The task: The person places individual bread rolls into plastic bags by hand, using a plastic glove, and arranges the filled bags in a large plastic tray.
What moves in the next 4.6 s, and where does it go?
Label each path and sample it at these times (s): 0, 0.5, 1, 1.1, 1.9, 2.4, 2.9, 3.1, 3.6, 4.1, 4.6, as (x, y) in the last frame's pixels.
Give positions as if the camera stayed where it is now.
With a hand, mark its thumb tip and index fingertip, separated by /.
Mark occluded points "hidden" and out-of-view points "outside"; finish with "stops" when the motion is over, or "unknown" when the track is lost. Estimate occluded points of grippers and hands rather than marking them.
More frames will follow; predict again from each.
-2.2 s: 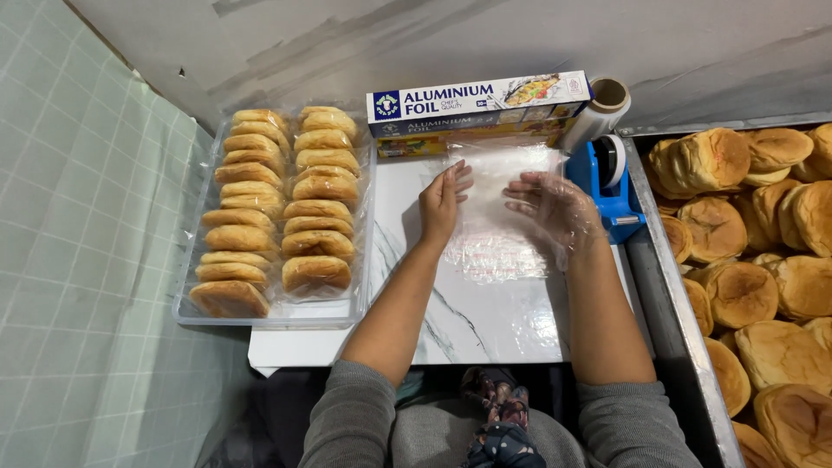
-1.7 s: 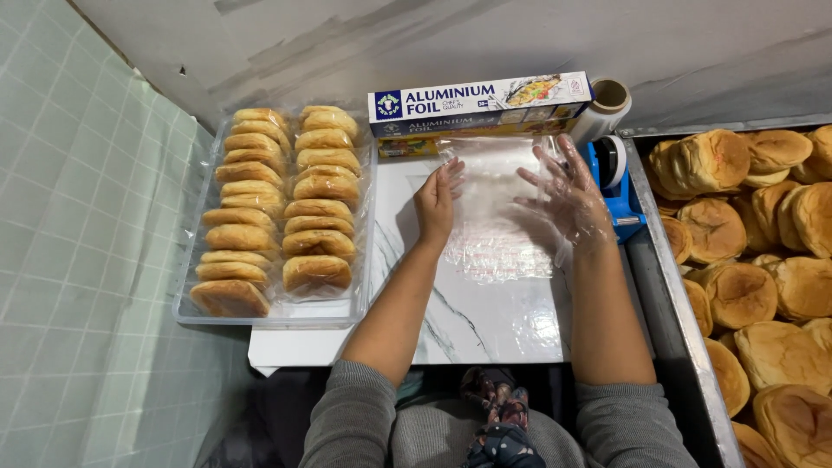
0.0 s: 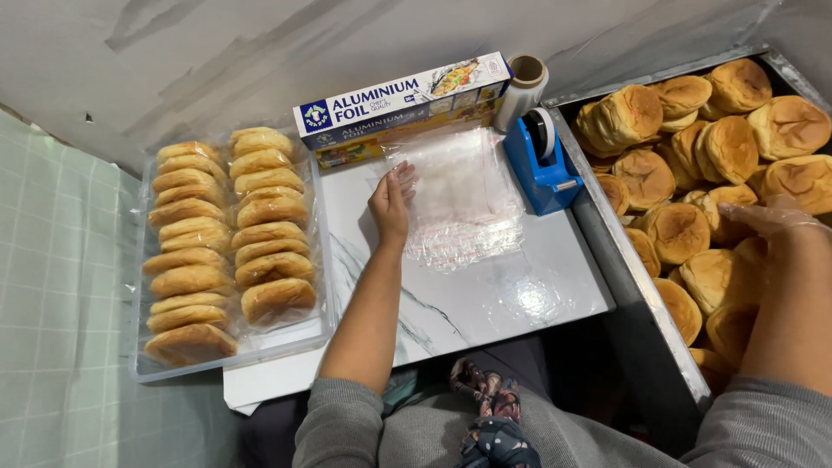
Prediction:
golden bread roll: hidden hidden (760, 136) (732, 110) (510, 152) (479, 181) (456, 179) (460, 184) (450, 191) stops
left hand: (390, 174)/(404, 163) (388, 174)/(403, 163) (393, 176)/(404, 163) (393, 176)/(405, 163) (390, 173)/(405, 163) (410, 168)/(432, 168) (442, 193)/(435, 168) (448, 196)/(440, 171) stops

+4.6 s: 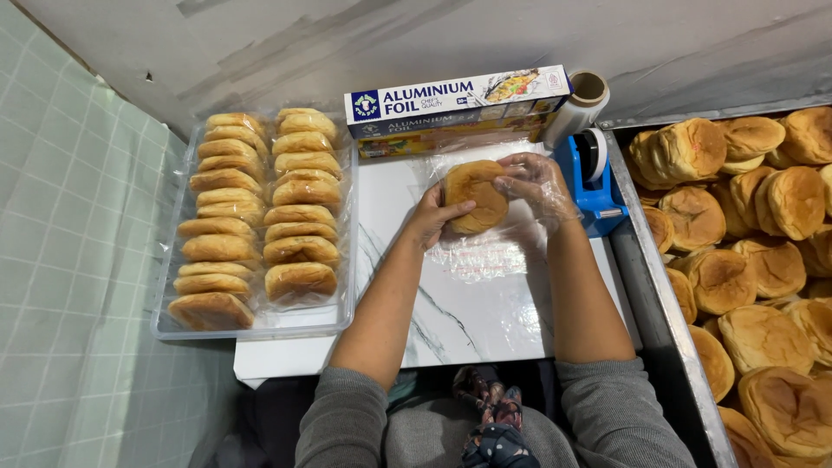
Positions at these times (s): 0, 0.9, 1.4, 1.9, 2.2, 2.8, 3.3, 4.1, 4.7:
golden bread roll: (476, 196) (440, 168) (452, 172) (487, 182) (486, 196) (477, 206) (475, 204) (465, 178) (469, 184)
clear plastic bag: (485, 191) (462, 151) (467, 156) (489, 168) (487, 181) (478, 190) (476, 190) (466, 175) (470, 179)
left hand: (478, 207)/(467, 179) (443, 175)/(430, 159) (455, 180)/(446, 162) (444, 172)/(445, 161) (448, 175)/(443, 154) (459, 177)/(455, 169) (444, 166)/(448, 167) (424, 164)/(435, 163) (433, 183)/(428, 164)
right hand: (491, 180)/(498, 159) (529, 159)/(539, 143) (472, 176)/(477, 156) (505, 171)/(513, 152) (499, 180)/(506, 161) (509, 171)/(508, 163) (512, 164)/(515, 164) (508, 156)/(513, 167) (512, 181)/(520, 183)

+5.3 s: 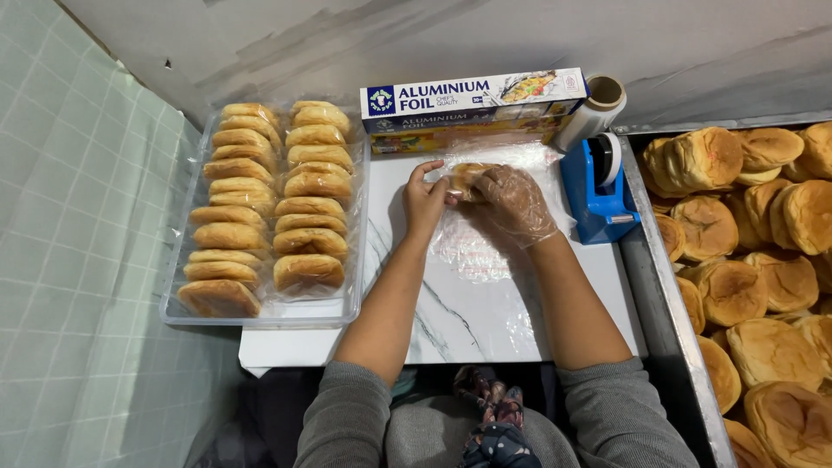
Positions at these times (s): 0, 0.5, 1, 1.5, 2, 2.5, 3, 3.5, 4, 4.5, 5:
golden bread roll: (476, 182) (492, 166) (469, 188) (478, 177) (388, 241) (298, 286) (311, 293) (309, 294) (308, 293) (302, 296) (302, 296)
clear plastic bag: (477, 175) (492, 156) (468, 178) (480, 169) (396, 241) (303, 288) (314, 294) (312, 295) (311, 294) (305, 297) (305, 297)
left hand: (444, 181)/(443, 163) (479, 193)/(444, 150) (479, 189)/(465, 176) (493, 190)/(470, 163) (385, 273)/(401, 234) (293, 311)/(313, 276) (302, 315)/(312, 278) (324, 282)/(303, 238) (328, 279)/(306, 236) (487, 243)/(497, 232) (507, 247)/(507, 204)
right hand: (470, 197)/(472, 182) (497, 171)/(505, 166) (472, 182)/(473, 182) (507, 177)/(511, 181) (502, 183)/(516, 185) (501, 181)/(512, 182) (503, 181)/(515, 181) (504, 182)/(514, 180) (496, 184)/(506, 181) (502, 180)/(511, 173) (515, 178)/(515, 173)

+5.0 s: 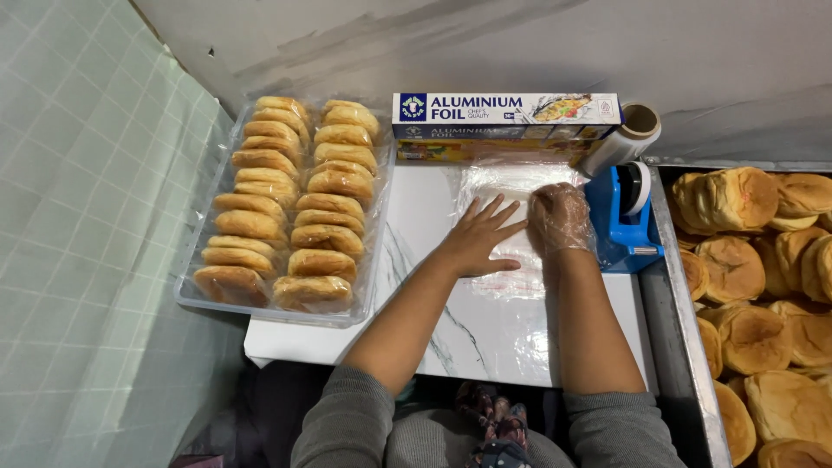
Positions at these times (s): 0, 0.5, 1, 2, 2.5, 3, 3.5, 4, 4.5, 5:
clear plastic bag: (515, 212) (527, 209) (517, 202) (514, 208) (512, 208) (511, 207) (501, 196) (502, 190) (501, 195) (503, 209)
left hand: (520, 267)/(526, 224) (511, 225)/(529, 216) (489, 203)/(498, 173) (536, 251)/(514, 192) (511, 215)/(511, 225) (507, 210)/(512, 204) (487, 197)/(493, 189) (506, 215)/(515, 197) (514, 221)/(524, 207) (524, 240)/(543, 224)
right hand: (535, 199)/(536, 194) (580, 171)/(579, 169) (510, 200)/(511, 184) (508, 216)/(504, 181) (501, 212)/(507, 176) (509, 219)/(511, 168) (510, 202)/(526, 182) (511, 205)/(501, 182) (526, 191)/(503, 166) (513, 188)/(489, 167)

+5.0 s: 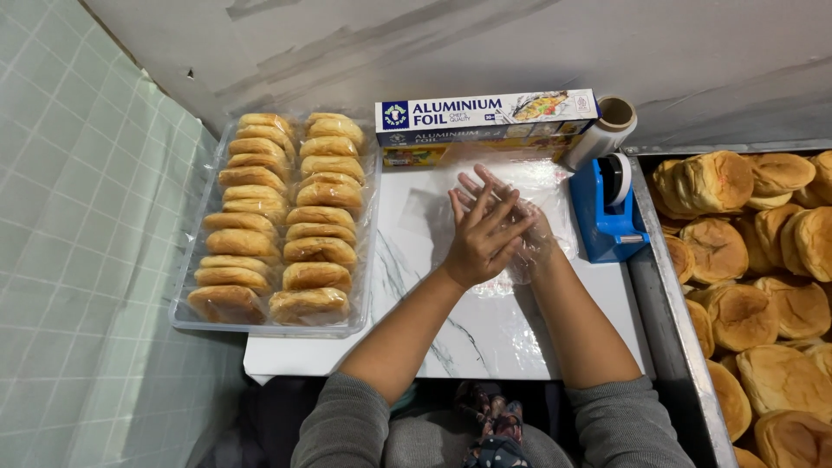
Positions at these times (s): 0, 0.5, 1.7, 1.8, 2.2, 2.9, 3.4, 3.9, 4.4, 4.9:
clear plastic bag: (494, 208) (501, 209) (523, 193) (523, 191) (517, 200) (511, 210) (509, 221) (512, 225) (511, 213) (505, 202)
left hand: (518, 237)/(534, 220) (540, 270)/(557, 246) (435, 183)/(482, 175) (440, 184)/(489, 190) (447, 184)/(477, 170) (466, 194)/(461, 169) (467, 198)/(476, 180) (476, 201)/(482, 181) (457, 191)/(467, 172) (442, 187)/(446, 169)
right hand: (503, 186)/(477, 168) (541, 175)/(505, 152) (564, 173)/(500, 160) (571, 172)/(513, 153) (547, 176)/(482, 181) (514, 196)/(481, 171) (487, 210)/(473, 191) (470, 221)/(467, 218) (495, 204)/(473, 184) (568, 177)/(542, 167)

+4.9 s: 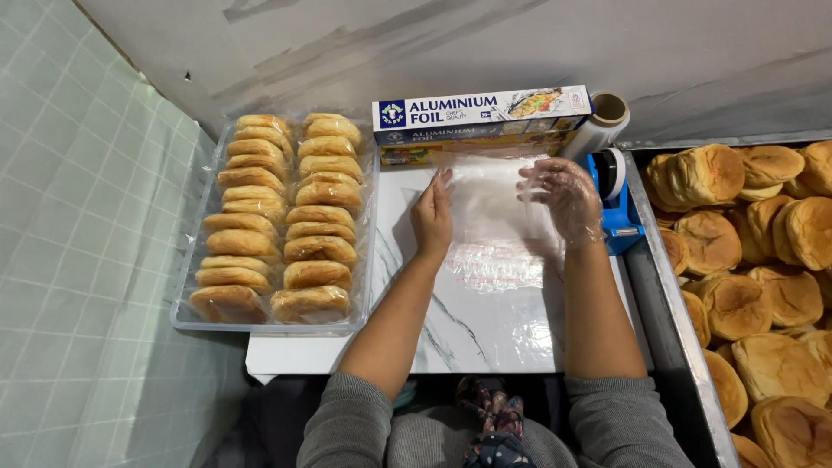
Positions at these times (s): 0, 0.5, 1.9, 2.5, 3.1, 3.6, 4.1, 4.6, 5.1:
golden bread roll: hidden hidden outside outside (799, 258) (701, 124) (555, 183) (508, 204) (484, 209)
left hand: (438, 185)/(442, 167) (431, 185)/(437, 169) (427, 187)/(432, 173) (426, 189)/(433, 175) (422, 189)/(431, 174) (422, 190)/(430, 177) (422, 189)/(430, 179) (449, 189)/(447, 180) (473, 211)/(463, 187)
right hand: (563, 173)/(536, 163) (585, 158)/(578, 152) outside outside unknown

